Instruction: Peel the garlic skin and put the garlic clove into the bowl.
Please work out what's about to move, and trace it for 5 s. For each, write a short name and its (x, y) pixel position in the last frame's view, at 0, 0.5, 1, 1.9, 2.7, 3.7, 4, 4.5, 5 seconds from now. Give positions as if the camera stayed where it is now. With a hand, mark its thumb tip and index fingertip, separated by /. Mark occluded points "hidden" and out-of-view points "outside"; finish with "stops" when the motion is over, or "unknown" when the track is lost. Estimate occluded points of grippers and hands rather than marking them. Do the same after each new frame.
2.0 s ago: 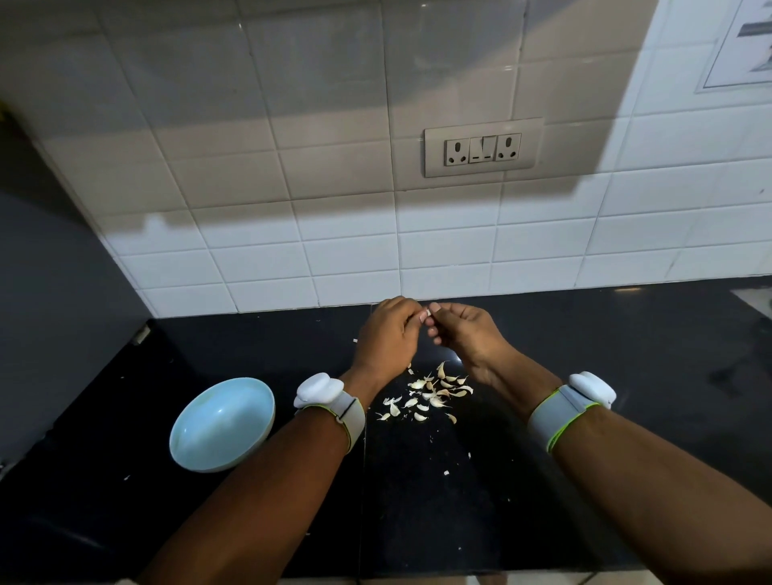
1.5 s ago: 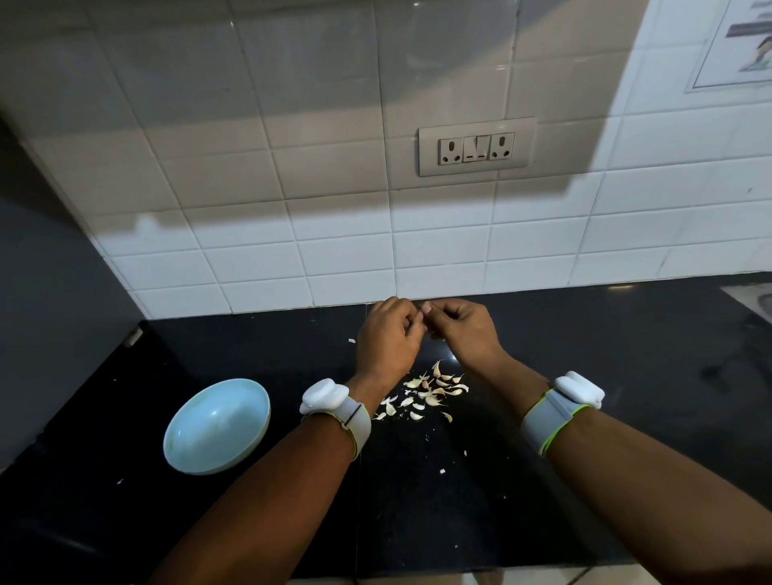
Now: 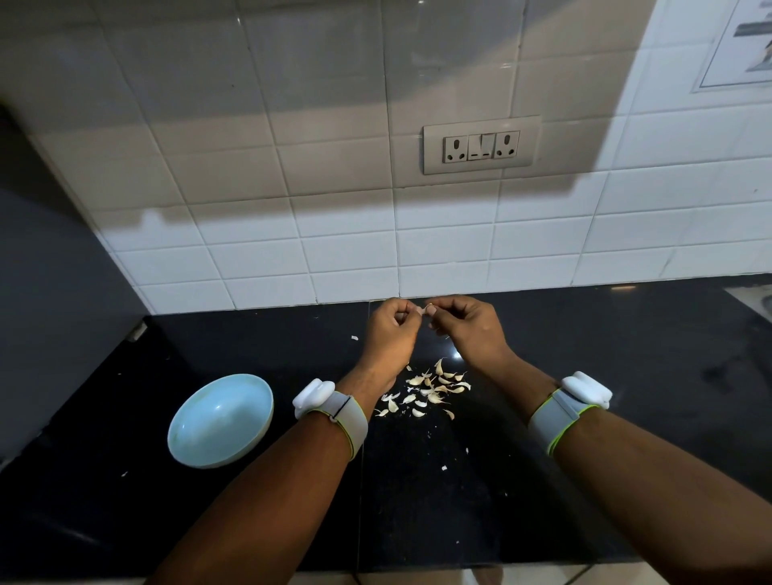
small slender garlic clove: (425, 310) (429, 308) (431, 311) (430, 306) (428, 307) (432, 308) (432, 307) (436, 328) (434, 331)
left hand: (415, 310)/(416, 312) (426, 315)/(424, 313) (430, 321)/(426, 320) (424, 317)/(416, 307) (417, 307)/(422, 311) (395, 312)/(397, 327) (408, 330)/(410, 325) (414, 334)/(412, 331) (435, 333)/(432, 329)
right hand: (431, 310)/(428, 307) (434, 310)/(427, 304) (435, 311)/(426, 307) (438, 308)/(436, 304) (435, 307)/(434, 301) (435, 314)/(430, 301) (434, 318)/(432, 304) (435, 314)/(444, 328) (432, 311)/(443, 336)

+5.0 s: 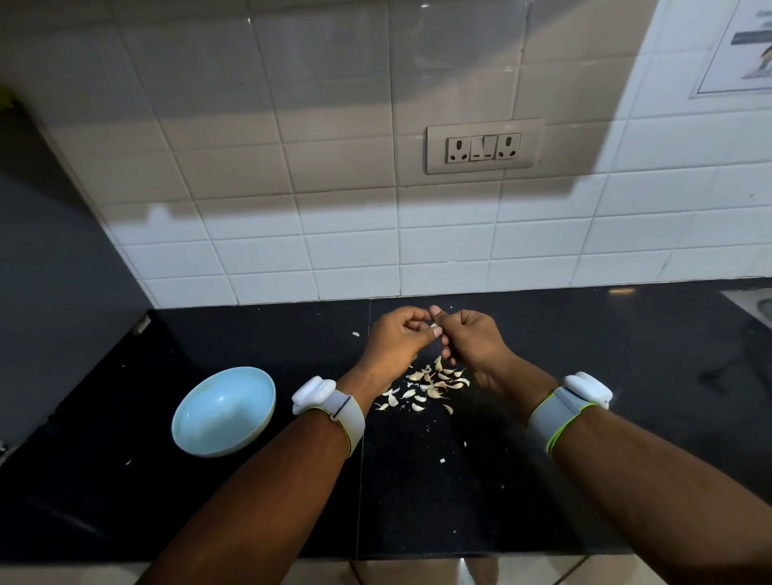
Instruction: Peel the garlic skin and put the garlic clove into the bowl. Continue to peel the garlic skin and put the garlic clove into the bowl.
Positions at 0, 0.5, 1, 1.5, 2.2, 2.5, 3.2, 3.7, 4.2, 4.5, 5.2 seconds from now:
small slender garlic clove: (434, 326) (426, 314) (427, 314) (396, 320) hidden hidden (231, 418) stops
plump garlic clove with pointed tip: (405, 355) (405, 355) (405, 355) (405, 355) (405, 355) (405, 355) (405, 355) (406, 354) (425, 331) (427, 335) (438, 324)
left hand: (435, 327)/(433, 323) (417, 313)/(420, 320) (417, 315)/(420, 313) (392, 319)/(388, 320) (214, 407)/(220, 405) (236, 366)/(233, 365) (389, 348)/(397, 341) (400, 352)/(406, 353) (429, 337)/(422, 338) (432, 341)/(424, 340) (440, 327)/(440, 346)
right hand: (433, 306)/(443, 331) (435, 307)/(427, 316) (430, 312)/(424, 311) (401, 320)/(399, 318) (341, 373)/(332, 367) (355, 377)/(358, 369) (472, 360)/(466, 362) (473, 363)/(465, 363) (429, 331)/(426, 333) (432, 336)/(428, 333) (441, 323)/(437, 327)

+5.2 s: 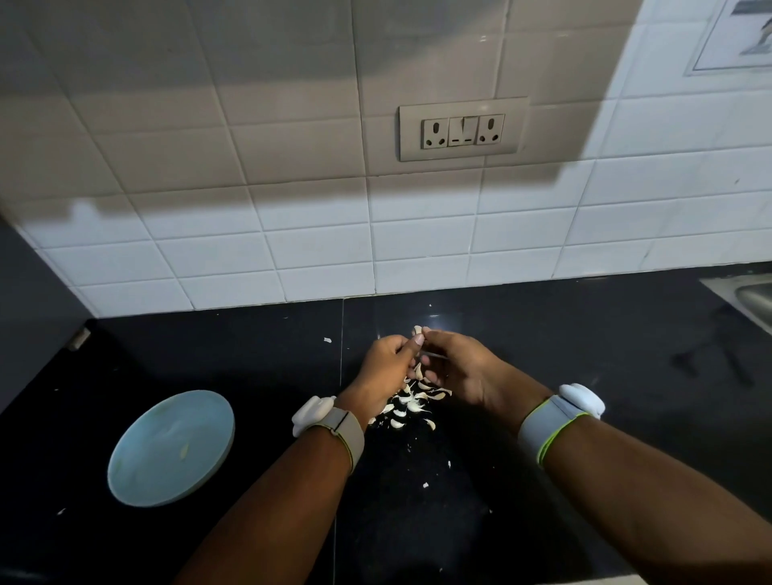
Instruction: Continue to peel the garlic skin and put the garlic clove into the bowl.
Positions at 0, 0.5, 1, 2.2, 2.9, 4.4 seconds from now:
plump garlic clove with pointed tip: (417, 332) (415, 378) (424, 414) (433, 365) (420, 333) (423, 341)
left hand: (419, 337)/(419, 358) (419, 379)/(413, 383) (428, 418)/(416, 412) (428, 361)/(427, 369) (414, 334)/(416, 339) (419, 342)/(420, 341)
right hand: (421, 333)/(416, 337) (444, 390)/(451, 398) (446, 402)/(453, 406) (437, 367)/(425, 365) (426, 335)/(416, 340) (419, 349)/(426, 346)

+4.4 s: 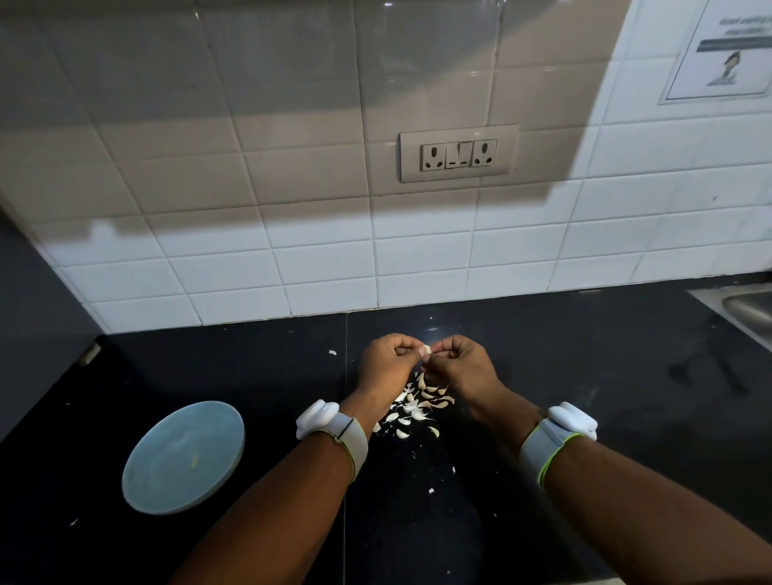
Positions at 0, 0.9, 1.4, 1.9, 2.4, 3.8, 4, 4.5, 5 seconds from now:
left hand: (422, 350)/(423, 349) (414, 346)/(409, 349) (419, 376)/(414, 373) (424, 342)/(421, 353) (413, 341)/(419, 352) (424, 338)/(424, 346) (418, 336)/(420, 346) (408, 335)/(414, 348) (421, 339)/(426, 348)
right hand: (422, 358)/(429, 354) (421, 351)/(414, 347) (432, 350)/(436, 342) (429, 355)/(429, 348) (428, 352)/(426, 347) (433, 344)/(425, 338) (431, 344)/(421, 338) (426, 337)/(418, 343) (431, 348)/(424, 344)

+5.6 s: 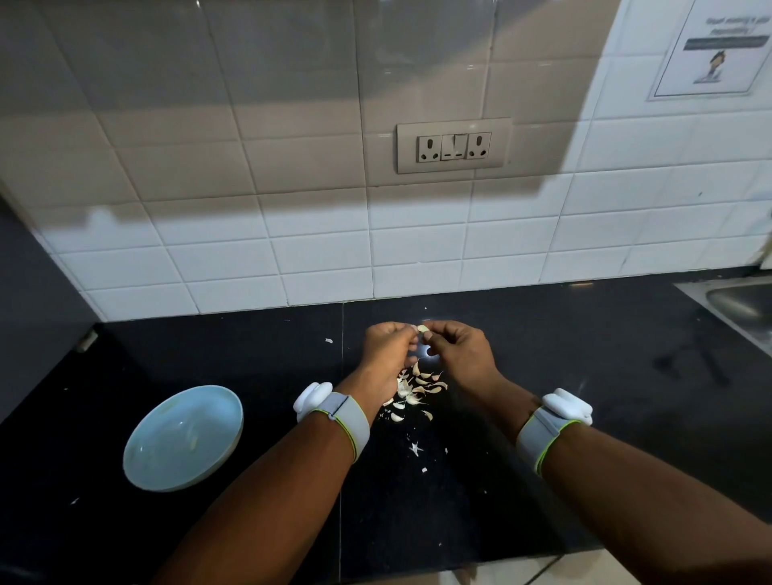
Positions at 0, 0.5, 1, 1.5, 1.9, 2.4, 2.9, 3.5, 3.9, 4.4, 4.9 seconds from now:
plump garlic clove with pointed tip: (422, 329) (416, 333) (424, 333) (423, 335) (423, 344) (432, 336) (448, 396) (412, 380) (386, 369) (323, 346) (324, 352)
left hand: (412, 331)/(418, 331) (401, 336)/(408, 338) (423, 335)/(420, 331) (421, 338)/(421, 329) (418, 347)/(419, 346) (408, 352)/(415, 359) (409, 369)/(403, 382) (410, 381)/(406, 395) (383, 362)/(389, 382) (314, 347)/(330, 360) (315, 354)/(327, 354)
right hand: (427, 333)/(421, 327) (423, 338)/(410, 341) (428, 341)/(426, 348) (429, 337)/(426, 351) (429, 345)/(425, 357) (432, 344)/(432, 342) (450, 397)/(451, 396) (444, 397)/(446, 400) (391, 366)/(384, 354) (347, 358)/(347, 347) (334, 349)/(336, 357)

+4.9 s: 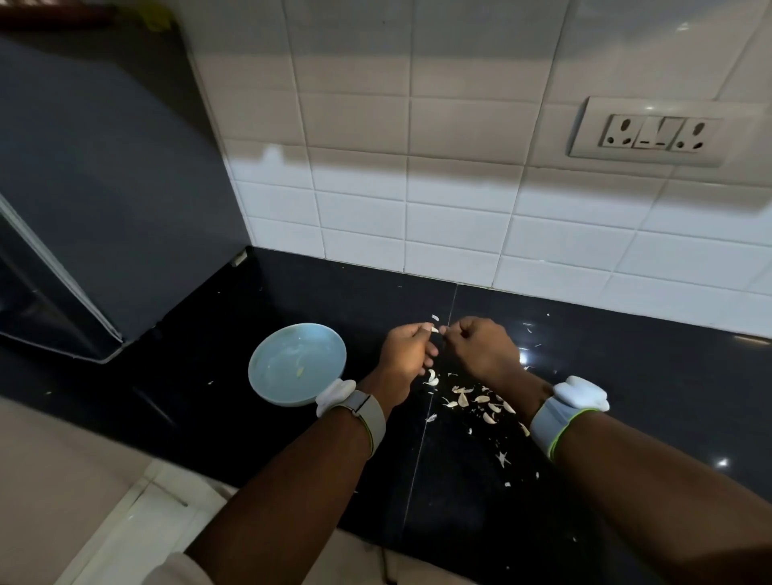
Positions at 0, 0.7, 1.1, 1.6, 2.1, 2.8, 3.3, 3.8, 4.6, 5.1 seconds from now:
plump garlic clove with pointed tip: (435, 329) (455, 328) (466, 327) (483, 320) (491, 319) (496, 317) (513, 326) (523, 331) (520, 310) (531, 315)
left hand: (425, 328)/(437, 333) (448, 326)/(447, 341) (463, 316)/(471, 333) (478, 311)/(475, 329) (487, 315)/(486, 323) (491, 315)/(487, 328) (507, 320)/(514, 342) (518, 335)/(520, 348) (514, 308)/(512, 327) (516, 311)/(519, 328)
right hand: (446, 329)/(445, 338) (456, 330)/(459, 339) (471, 318)/(476, 344) (485, 312)/(489, 331) (499, 313)/(498, 327) (500, 312)/(500, 314) (517, 319)/(513, 326) (526, 338)/(526, 337) (524, 318)/(516, 324) (538, 315)/(525, 321)

